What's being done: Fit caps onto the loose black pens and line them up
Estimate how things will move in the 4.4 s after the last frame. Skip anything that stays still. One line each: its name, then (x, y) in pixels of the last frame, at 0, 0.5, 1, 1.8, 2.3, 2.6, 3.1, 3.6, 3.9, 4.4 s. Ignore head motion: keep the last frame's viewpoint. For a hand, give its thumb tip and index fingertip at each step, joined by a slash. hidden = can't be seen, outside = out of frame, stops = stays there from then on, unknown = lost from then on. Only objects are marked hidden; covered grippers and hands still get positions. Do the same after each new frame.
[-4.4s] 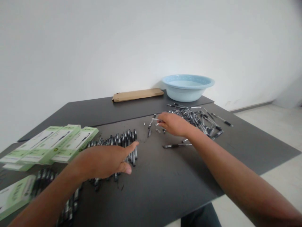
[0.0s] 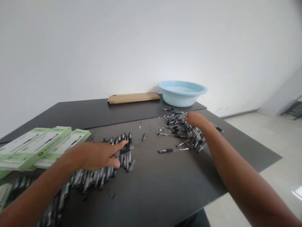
clear pen barrel with black grip: (125, 149) (126, 154) (127, 152) (128, 153) (129, 154) (130, 152) (130, 152) (130, 153) (130, 154) (127, 151)
thin pen ink refill: hidden (173, 110) (142, 145) (142, 148) (143, 150) (143, 147) (142, 147) (139, 150) (138, 152) (149, 144)
right hand: (186, 118)/(186, 120) (173, 115)/(166, 117) (150, 145)/(143, 147) (149, 148)/(142, 151) (150, 149)/(143, 151) (149, 146)/(147, 145) (147, 148)/(149, 147) (147, 153)/(138, 147) (149, 155)/(137, 149) (170, 119)/(167, 117)

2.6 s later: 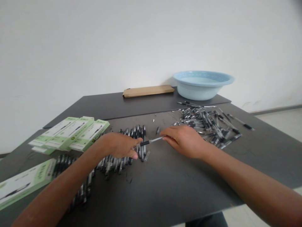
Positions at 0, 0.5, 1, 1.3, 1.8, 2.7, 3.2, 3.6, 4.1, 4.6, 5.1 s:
clear pen barrel with black grip: (145, 143) (145, 143) (145, 144) (145, 145) (142, 142) (139, 139) (140, 139) (138, 138) (138, 138) (137, 136) (135, 134)
thin pen ink refill: (158, 139) (157, 139) (154, 142) (154, 143) (164, 137) (162, 133) (162, 133) (161, 133) (161, 132) (159, 130) (158, 127)
right hand: (165, 139)/(162, 137) (163, 140)/(164, 140) (163, 145)/(153, 139) (166, 148)/(153, 141) (188, 111)/(184, 109) (173, 129)/(172, 129) (175, 128)/(172, 129) (178, 127)/(173, 127) (175, 120)/(178, 123) (172, 123)/(172, 123) (173, 123)/(172, 122)

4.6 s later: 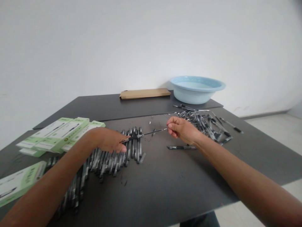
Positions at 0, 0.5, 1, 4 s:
clear pen barrel with black grip: (133, 137) (132, 135) (132, 136) (139, 144)
thin pen ink refill: (155, 132) (154, 129) (154, 130) (146, 142)
left hand: (125, 150)/(125, 148) (125, 148)/(121, 151) (126, 148)/(121, 152) (131, 156)/(134, 147)
right hand: (168, 126)/(168, 126) (168, 126)/(167, 124) (168, 126)/(168, 126) (152, 143)/(152, 144)

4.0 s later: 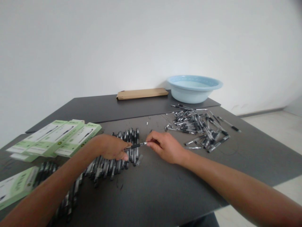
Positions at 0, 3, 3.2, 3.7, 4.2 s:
right hand: (148, 145)/(148, 146) (147, 153)/(147, 148) (147, 151)/(147, 149) (146, 152)/(147, 149) (145, 152)/(147, 151)

